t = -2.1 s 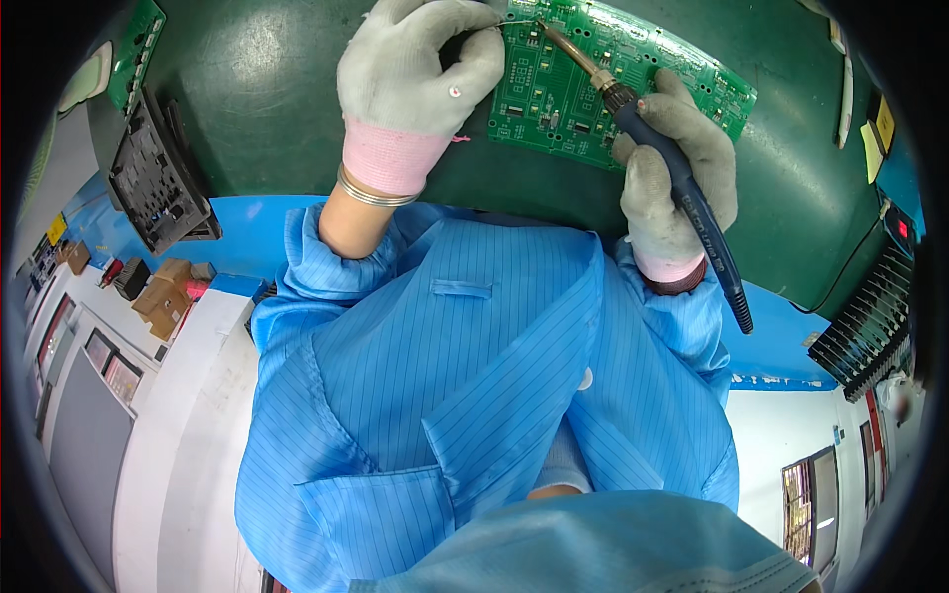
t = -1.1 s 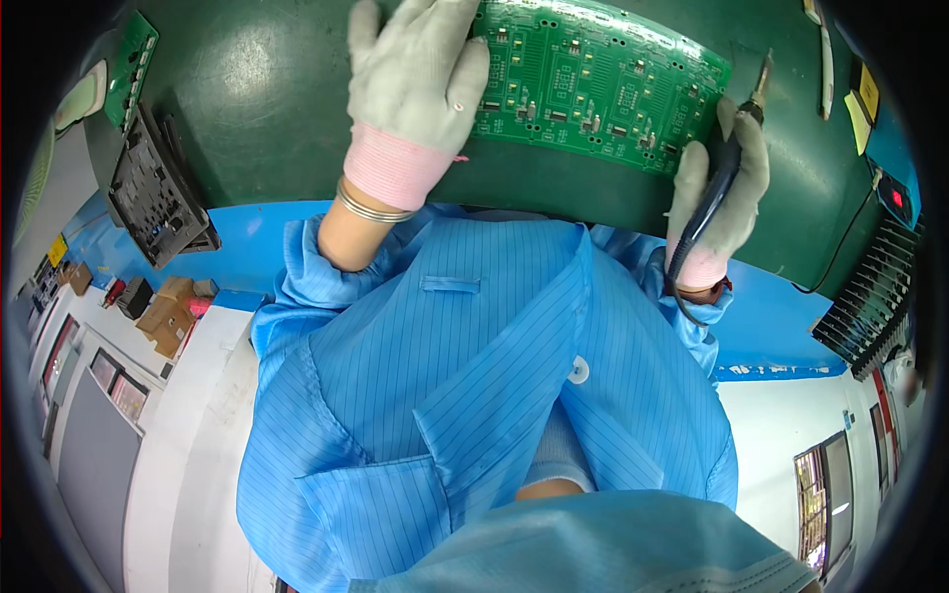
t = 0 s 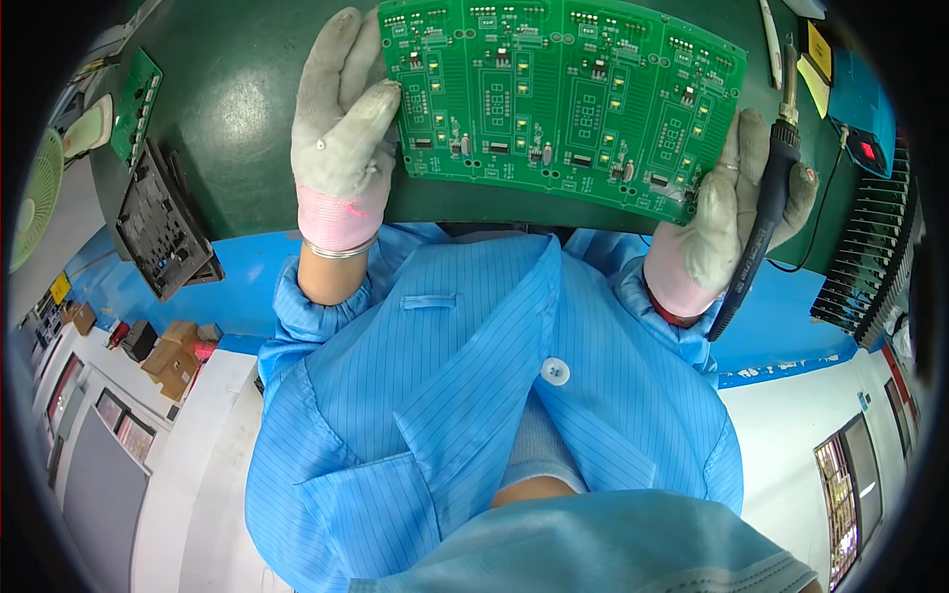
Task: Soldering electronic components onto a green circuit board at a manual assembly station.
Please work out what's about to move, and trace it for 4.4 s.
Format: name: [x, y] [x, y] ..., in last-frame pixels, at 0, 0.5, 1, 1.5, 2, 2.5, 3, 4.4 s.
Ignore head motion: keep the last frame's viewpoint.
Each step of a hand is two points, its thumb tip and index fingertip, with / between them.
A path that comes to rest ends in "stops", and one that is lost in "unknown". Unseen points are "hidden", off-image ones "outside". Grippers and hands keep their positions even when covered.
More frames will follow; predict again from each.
soldering iron with dark blue handle: [780, 166] [789, 178] [786, 173] [781, 167] [784, 162] [772, 159] [746, 138] [744, 177]
green circuit board panel: [560, 101] [553, 99] [539, 90] [545, 93] [549, 93] [569, 110] [524, 125] [530, 120]
left hand: [383, 85]/[343, 27] [380, 85]/[352, 25] [365, 89]/[333, 30] [355, 102]/[316, 27] [356, 112]/[303, 30] [376, 126]/[343, 40] [394, 178]/[388, 147] [364, 148]/[361, 126]
right hand: [719, 178]/[817, 172] [717, 197]/[840, 183] [709, 200]/[824, 170] [718, 187]/[815, 163] [728, 179]/[816, 167] [720, 176]/[810, 164] [685, 182]/[767, 153] [686, 197]/[775, 149]

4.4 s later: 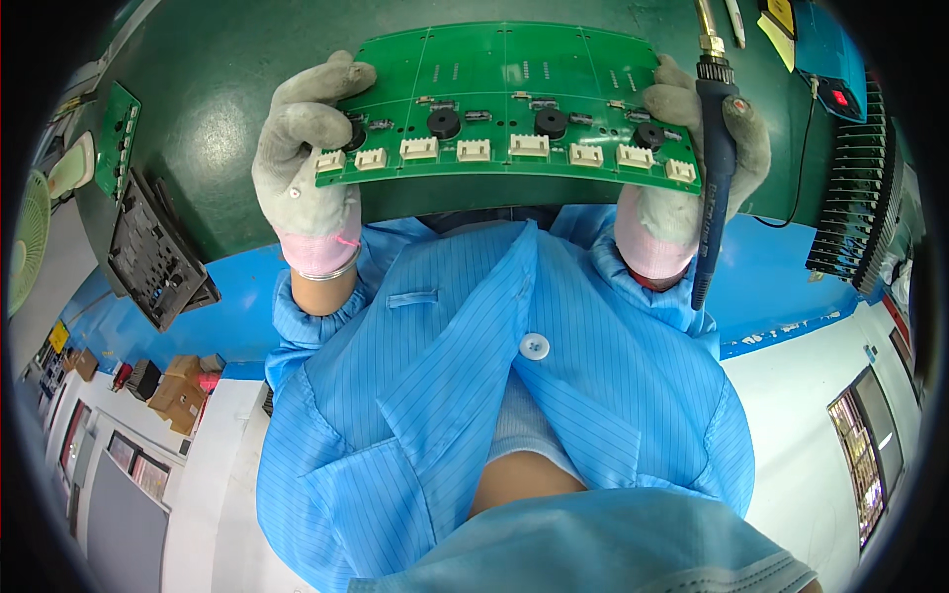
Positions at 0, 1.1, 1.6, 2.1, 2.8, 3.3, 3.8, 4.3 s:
soldering iron with dark blue handle: [716, 126] [733, 117] [738, 115] [753, 122] [837, 104] [848, 102] [844, 98] [837, 88]
green circuit board panel: [504, 98] [488, 99] [494, 89] [504, 65] [624, 21] [632, 34] [656, 11] outside
left hand: [347, 145]/[342, 125] [357, 129]/[343, 92] [343, 115]/[346, 79] [337, 84]/[350, 48] [394, 86]/[418, 49] [477, 83]/[455, 27] [444, 35]/outside [426, 41]/outside
right hand: [663, 153]/[742, 96] [646, 179]/[764, 131] [657, 161]/[767, 119] [665, 165]/[778, 108] [811, 86]/[856, 98] unknown

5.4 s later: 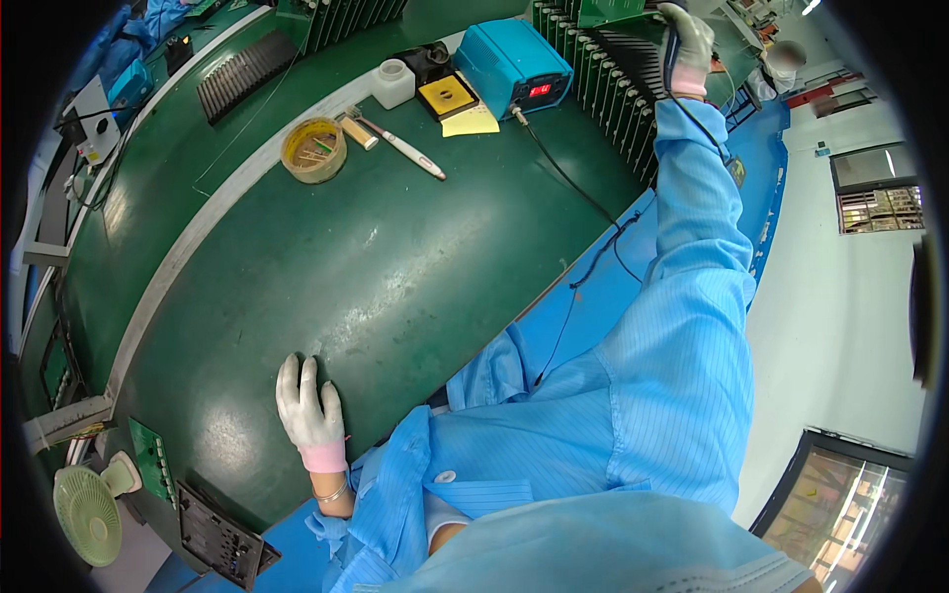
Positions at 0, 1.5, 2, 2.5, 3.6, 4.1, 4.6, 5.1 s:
soldering iron with dark blue handle: [670, 44] [645, 113] [462, 284] [372, 291] [267, 367] [352, 278] [397, 349] [461, 322]
green circuit board panel: hidden [67, 375] [66, 339] [154, 369] [287, 426] [286, 306] [349, 333] [368, 326]
black board carrier tray: hidden [74, 369] [71, 336] [166, 366] [312, 413] [218, 497] [211, 535] [211, 535]
left hand: [323, 388]/[309, 362] [104, 356]/[104, 361] [80, 344]/[83, 361] [194, 391]/[184, 371] [262, 454]/[245, 437] [206, 555]/[184, 544] [198, 564]/[184, 565] [189, 221]/[192, 201]
right hand: [671, 23]/[680, 11] [621, 116]/[624, 86] [453, 300]/[449, 282] [338, 303]/[328, 250] [291, 384]/[246, 377] [322, 305]/[305, 254] [413, 358]/[389, 360] [440, 336]/[440, 340]

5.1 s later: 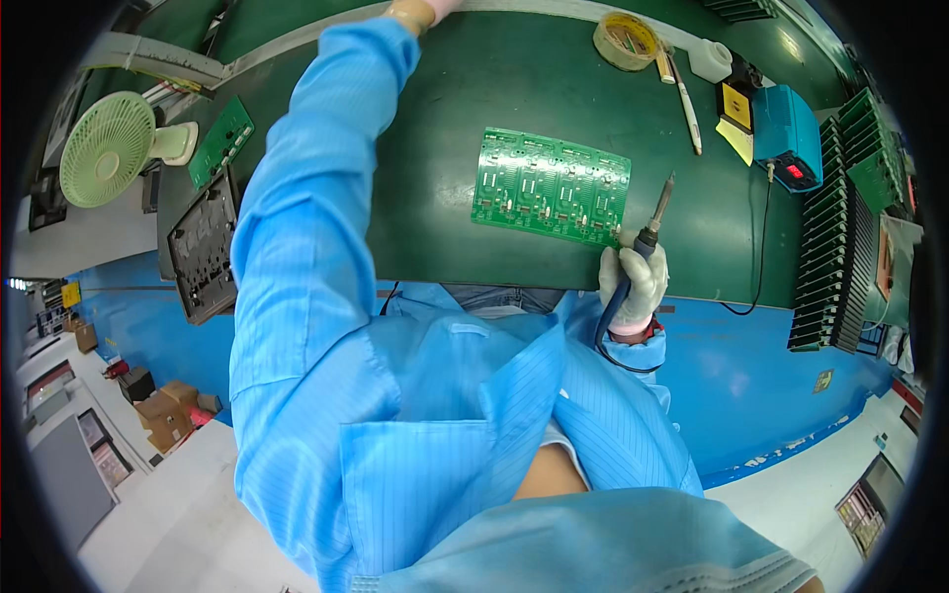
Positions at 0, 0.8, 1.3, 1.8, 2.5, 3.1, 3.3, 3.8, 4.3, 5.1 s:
soldering iron with dark blue handle: [639, 255] [607, 240] [674, 237] [666, 226] [663, 226] [667, 225] [671, 231] [664, 230] [664, 224] [633, 216]
thin solder wire: hidden hidden [600, 204] [574, 157] [575, 162] [579, 162] [584, 167] [588, 170] [559, 159] [554, 162]
left hand: outside [552, 246]/[563, 231] [556, 205]/[561, 194] [560, 164]/[561, 154] [560, 168]/[566, 157] [561, 172]/[565, 161] [564, 173]/[569, 163] [569, 179]/[575, 170] [540, 167]/[547, 157] [533, 171]/[541, 162]
right hand: [605, 251]/[619, 251] [559, 252]/[570, 250] [637, 235]/[661, 228] [676, 234]/[678, 213] [672, 227]/[673, 213] [678, 231]/[676, 214] [684, 233]/[681, 218] [676, 228]/[673, 216] [679, 229]/[671, 209] [643, 216]/[642, 201]

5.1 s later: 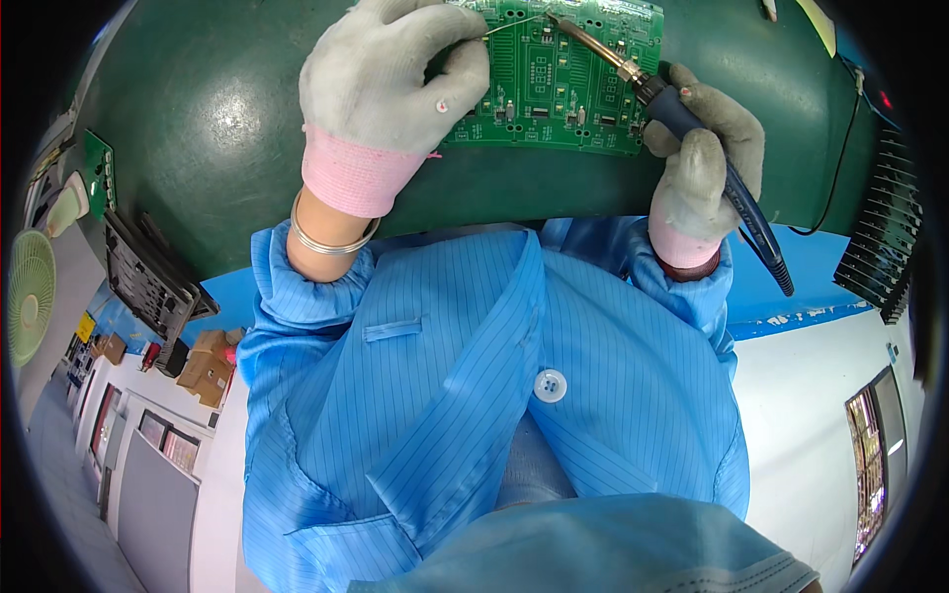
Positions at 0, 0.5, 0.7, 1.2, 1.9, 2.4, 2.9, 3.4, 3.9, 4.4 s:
soldering iron with dark blue handle: [679, 122] [665, 114] [617, 104] [609, 100] [534, 87] [519, 86] [720, 87] [702, 106] [754, 139] [777, 160]
thin solder wire: [510, 24] [427, 24] [429, 27] [439, 31] [368, 38] [367, 41] hidden hidden hidden hidden
left hand: [472, 47]/[483, 29] [395, 50]/[404, 27] [381, 54]/[387, 22] [406, 52]/[414, 33] [341, 67]/[341, 51] [346, 63]/[349, 47] [301, 52]/outside [358, 80]/outside [322, 95]/[270, 25] [303, 64]/outside
right hand: [704, 140]/[691, 88] [707, 140]/[692, 75] [634, 117]/[636, 62] [624, 112]/[630, 58] [534, 90]/[545, 46] [519, 88]/[538, 43] [684, 113]/[749, 50] [641, 94]/[713, 51] [692, 143]/[791, 107] [704, 151]/[818, 107]

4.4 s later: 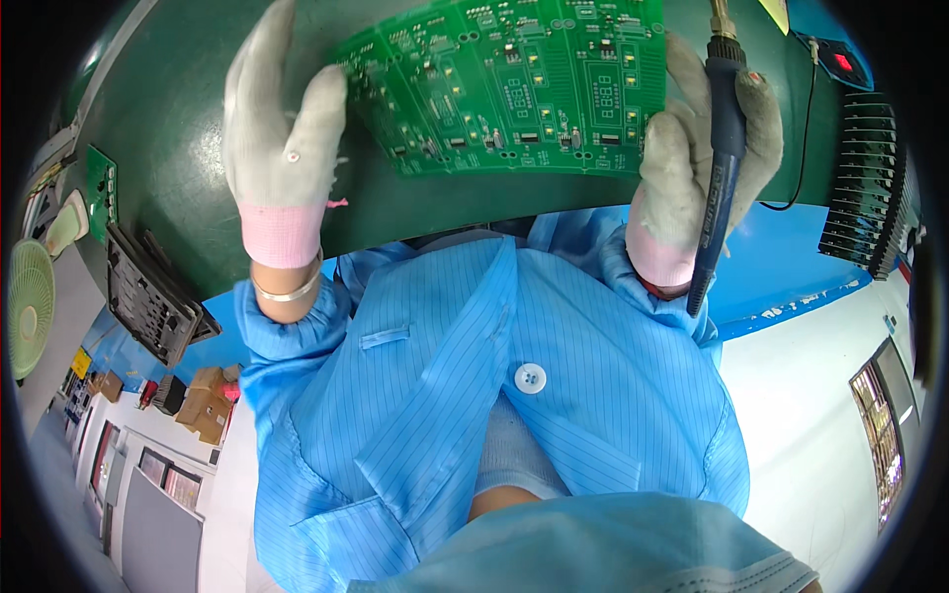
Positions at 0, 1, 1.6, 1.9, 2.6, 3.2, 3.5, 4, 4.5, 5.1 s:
soldering iron with dark blue handle: [727, 119] [576, 182] [559, 176] [554, 173] [726, 153] [732, 119] [725, 104] [734, 103] [726, 137] [719, 170]
green circuit board panel: [501, 89] outside outside outside [431, 186] [453, 102] [452, 99] [432, 105] [418, 121] [421, 128]
left hand: [318, 75]/[279, 11] [401, 59]/[357, 1] [355, 70]/[366, 12] [317, 19]/outside [400, 87]/outside [297, 175]/[306, 82] [323, 177]/[325, 110] [303, 179]/[304, 140] [303, 205]/[291, 175] [310, 233]/[299, 186]
right hand: [664, 121]/[756, 69] [555, 288]/[598, 185] [530, 254]/[575, 166] [529, 253]/[567, 169] [599, 183]/[752, 64] [664, 117]/[743, 76] [669, 114]/[744, 53] [665, 131]/[756, 57] [632, 189]/[766, 111] [616, 227]/[749, 160]

